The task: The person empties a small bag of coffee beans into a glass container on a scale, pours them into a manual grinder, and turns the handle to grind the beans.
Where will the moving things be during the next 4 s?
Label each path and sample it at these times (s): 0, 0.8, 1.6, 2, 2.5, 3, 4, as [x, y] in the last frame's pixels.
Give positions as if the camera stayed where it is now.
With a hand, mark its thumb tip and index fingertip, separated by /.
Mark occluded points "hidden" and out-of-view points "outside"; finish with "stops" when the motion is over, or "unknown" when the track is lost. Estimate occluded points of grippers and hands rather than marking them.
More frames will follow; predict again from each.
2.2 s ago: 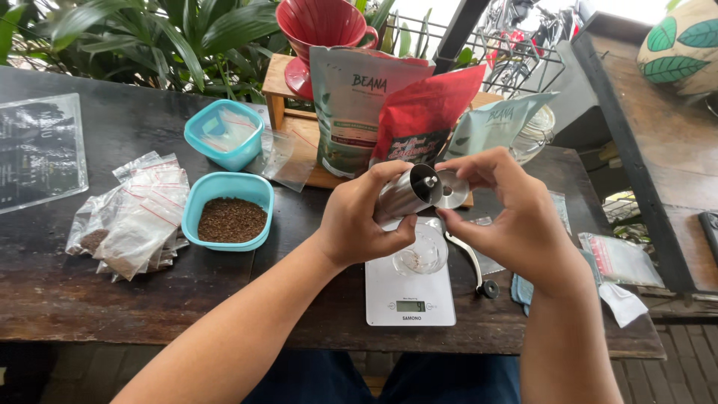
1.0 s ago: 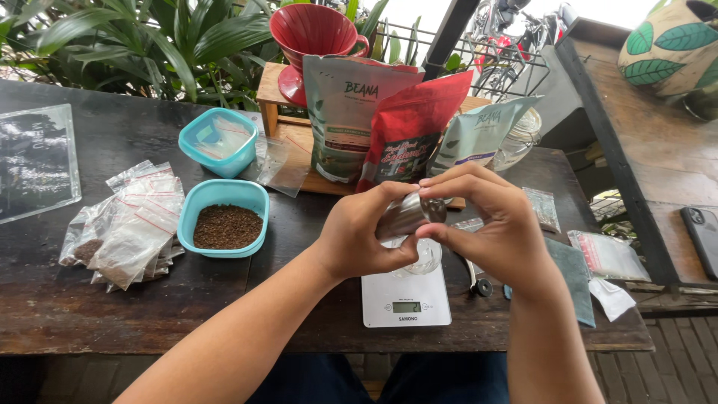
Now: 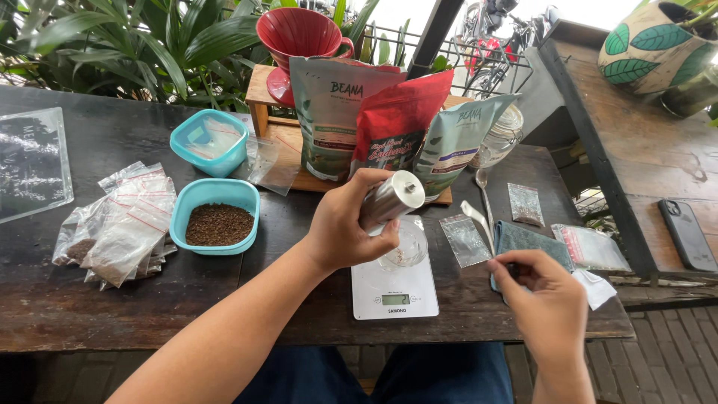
stainless steel coffee grinder body: [387, 201] [398, 220] [417, 253] [408, 197] [416, 232] [412, 232] [404, 231]
round metal grinder lid: [408, 189] [424, 214] [444, 251] [424, 178] [427, 229] [423, 229] [416, 228]
metal crank handle with black knob: [487, 232] [457, 220] [446, 160] [602, 149] [548, 130] [523, 135] [482, 142]
left hand: [392, 222]/[389, 184] [404, 243]/[407, 198] [416, 269]/[432, 238] [412, 215]/[420, 161] [443, 256]/[433, 216] [419, 239]/[410, 205] [429, 247]/[418, 216]
right hand: [491, 266]/[497, 261] [468, 249]/[462, 227] [371, 180]/[380, 184] [509, 236]/[519, 228] [481, 142]/[465, 128] [430, 220]/[392, 211] [444, 131]/[431, 118]

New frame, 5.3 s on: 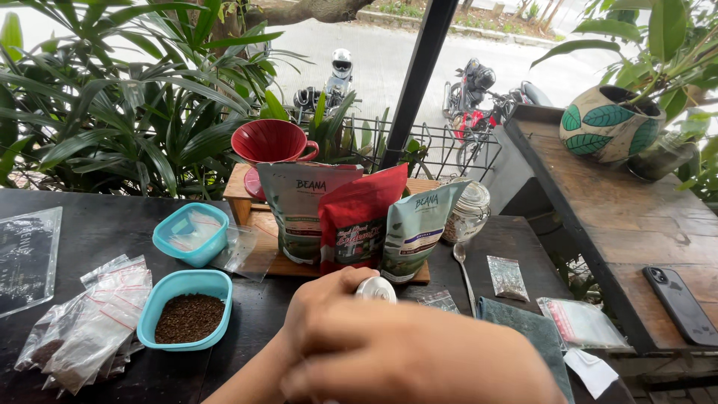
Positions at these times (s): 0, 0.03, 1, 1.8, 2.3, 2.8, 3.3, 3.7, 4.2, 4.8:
stainless steel coffee grinder body: [370, 295] [370, 296] [358, 314] [362, 318] [361, 294] [343, 295] [368, 327] [341, 304] [371, 359] [383, 314]
round metal grinder lid: [377, 291] [377, 291] [374, 308] [377, 310] [376, 284] [357, 284] [355, 290] [353, 294] [384, 356] [391, 310]
metal crank handle with black knob: hidden hidden [345, 265] [346, 261] [383, 302] [402, 257] [334, 300] [405, 277] [357, 307] hidden
left hand: [373, 304]/[371, 283] [374, 308]/[370, 286] [379, 327]/[365, 288] [383, 324]/[372, 284] [374, 298]/[370, 263] [369, 305]/[353, 261] [368, 305]/[358, 291] [365, 317]/[354, 272] [391, 381]/[388, 321] [377, 313]/[384, 283]
right hand: [328, 387]/[329, 383] [316, 358]/[302, 354] [338, 241]/[318, 213] [350, 246]/[326, 222] [371, 393]/[365, 393] [435, 274]/[431, 269] [321, 324]/[306, 309] [444, 316]/[438, 299] [368, 282]/[340, 267] outside

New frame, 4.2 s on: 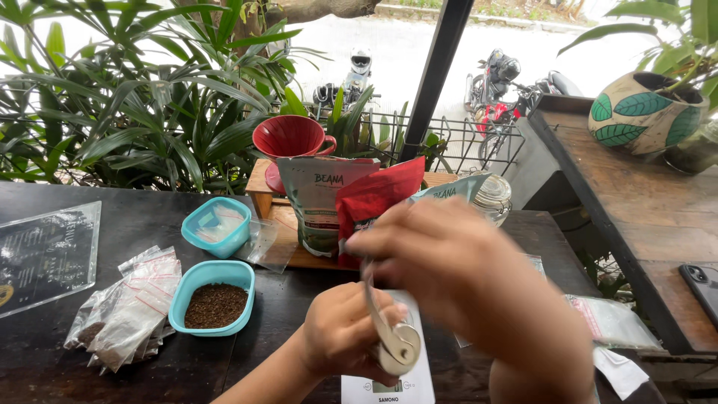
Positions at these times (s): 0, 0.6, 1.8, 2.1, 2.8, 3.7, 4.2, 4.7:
stainless steel coffee grinder body: [386, 350] [399, 307] [343, 294] [372, 298] [353, 277] [349, 274] [384, 335] [369, 285]
round metal grinder lid: [399, 348] [406, 303] [354, 283] [388, 291] [362, 260] [359, 255] [402, 333] [382, 273]
metal crank handle with black knob: [370, 297] hidden [403, 253] [406, 317] [414, 282] [409, 279] [368, 284] [404, 300]
left hand: [405, 372]/[403, 313] [392, 305]/[399, 277] [367, 303]/[355, 260] [397, 312]/[383, 266] [375, 286]/[365, 249] [371, 278]/[359, 243] [409, 353]/[402, 298] [389, 294]/[374, 251]
right hand: [381, 274]/[354, 258] [342, 394]/[355, 392] [441, 281]/[432, 264] outside/[424, 403] [444, 345]/[448, 332] [437, 344]/[434, 332] [369, 259]/[350, 241] [405, 391]/[432, 386]

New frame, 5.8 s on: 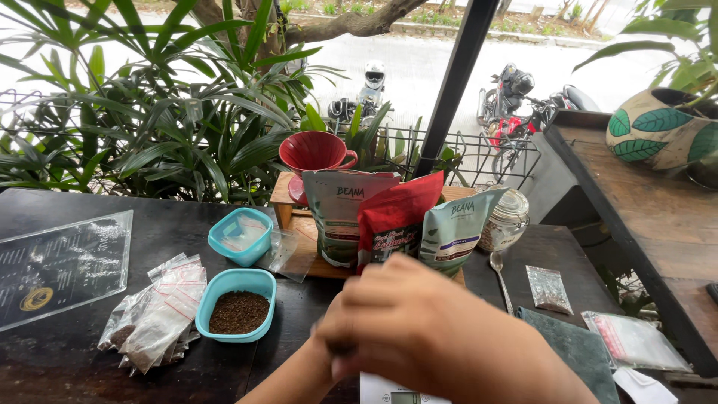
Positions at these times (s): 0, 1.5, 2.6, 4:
stainless steel coffee grinder body: hidden [390, 294] [406, 348] [378, 287]
round metal grinder lid: hidden [407, 285] hidden [390, 272]
metal crank handle with black knob: [340, 342] [425, 309] [371, 317] [434, 298]
left hand: [413, 328]/[412, 306] [411, 300]/[401, 276] [423, 354]/[423, 312] [401, 298]/[387, 265]
right hand: [343, 351]/[325, 346] outside/[444, 398] [359, 336]/[350, 314] [473, 372]/[470, 355]

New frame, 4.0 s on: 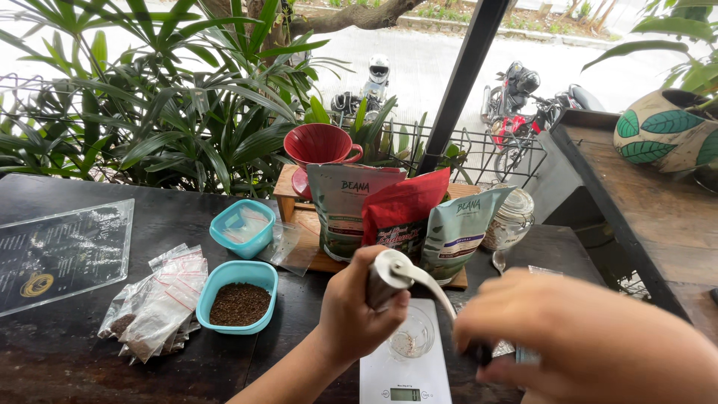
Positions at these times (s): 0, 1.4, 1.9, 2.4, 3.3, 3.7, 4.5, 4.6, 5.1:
stainless steel coffee grinder body: [383, 284] [400, 331] [390, 290] [381, 319] [376, 298] [391, 315] [416, 345] [420, 348] [369, 286]
round metal grinder lid: [395, 268] [415, 328] [403, 280] [392, 315] [387, 289] [406, 311] [439, 350] [443, 354] [380, 275]
metal crank handle with black knob: [440, 296] [425, 271] [430, 311] [422, 267] [435, 264] [391, 351] [385, 377] [409, 332] [436, 279]
left hand: [406, 295]/[393, 261] [423, 348]/[415, 292] [413, 302]/[398, 263] [407, 342]/[393, 290] [397, 311]/[385, 261] [427, 329]/[420, 320] [428, 324]/[426, 311] [443, 365]/[437, 318] [395, 298]/[377, 252]
right hand: [479, 372]/[476, 355] [451, 261]/[446, 233] [433, 402]/[452, 394] [454, 273]/[445, 242] [476, 295]/[473, 271] [396, 355]/[378, 345] [387, 369]/[373, 369] [405, 316]/[376, 301] [483, 335]/[470, 321]

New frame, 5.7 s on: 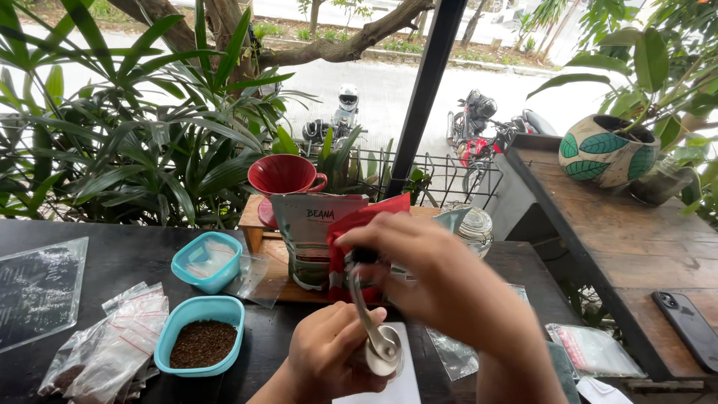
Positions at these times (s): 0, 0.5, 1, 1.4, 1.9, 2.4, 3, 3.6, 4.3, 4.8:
stainless steel coffee grinder body: [372, 355] [350, 316] [348, 342] [352, 321] [339, 336] [374, 331] [337, 308] [338, 325] [353, 340] [353, 310]
round metal grinder lid: [384, 349] [362, 306] [362, 338] [366, 311] [350, 327] [380, 329] [347, 294] [351, 318] [366, 335] [366, 300]
metal crank handle with black knob: [358, 296] [383, 332] [374, 278] [379, 334] [374, 281] [377, 296] [381, 315] [380, 280] [374, 279] [370, 313]
left hand: [394, 365]/[378, 315] [367, 320]/[352, 280] [376, 352]/[353, 308] [370, 322]/[360, 291] [364, 344]/[354, 309] [373, 338]/[374, 312] [360, 311]/[346, 279] [363, 334]/[347, 293] [377, 352]/[362, 309] [358, 301]/[359, 283]
right hand: [355, 279]/[338, 253] outside [409, 275]/[386, 254] outside [408, 287]/[403, 268] outside [405, 402]/[409, 382] [412, 285]/[407, 276] [396, 273]/[386, 253] [344, 403]/[349, 396]

